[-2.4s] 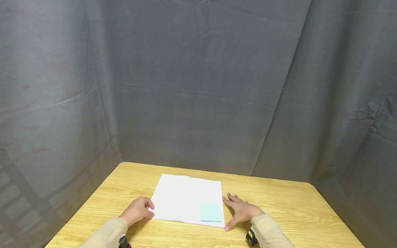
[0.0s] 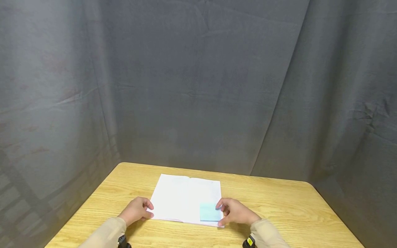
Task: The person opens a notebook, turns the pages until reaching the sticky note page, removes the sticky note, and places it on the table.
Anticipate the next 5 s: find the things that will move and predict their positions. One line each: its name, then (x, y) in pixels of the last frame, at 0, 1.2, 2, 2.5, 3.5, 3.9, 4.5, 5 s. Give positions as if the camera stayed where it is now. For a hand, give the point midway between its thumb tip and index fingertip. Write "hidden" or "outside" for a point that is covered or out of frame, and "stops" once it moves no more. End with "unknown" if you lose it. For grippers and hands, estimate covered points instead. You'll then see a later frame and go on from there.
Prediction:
light blue sticky note: (210, 212) (209, 211) (209, 208) (209, 206) stops
right hand: (220, 219) (220, 220) (220, 215) (220, 211) stops

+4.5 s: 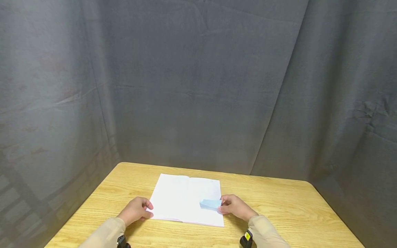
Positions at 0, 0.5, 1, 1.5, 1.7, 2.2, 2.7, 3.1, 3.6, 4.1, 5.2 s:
light blue sticky note: (211, 204) (211, 204) (211, 204) (211, 205) (211, 205) (211, 204) (211, 204) (211, 205) (222, 191) (236, 187) (234, 198)
right hand: (223, 212) (222, 211) (221, 211) (222, 211) (222, 211) (222, 211) (222, 211) (223, 212) (233, 199) (246, 196) (245, 206)

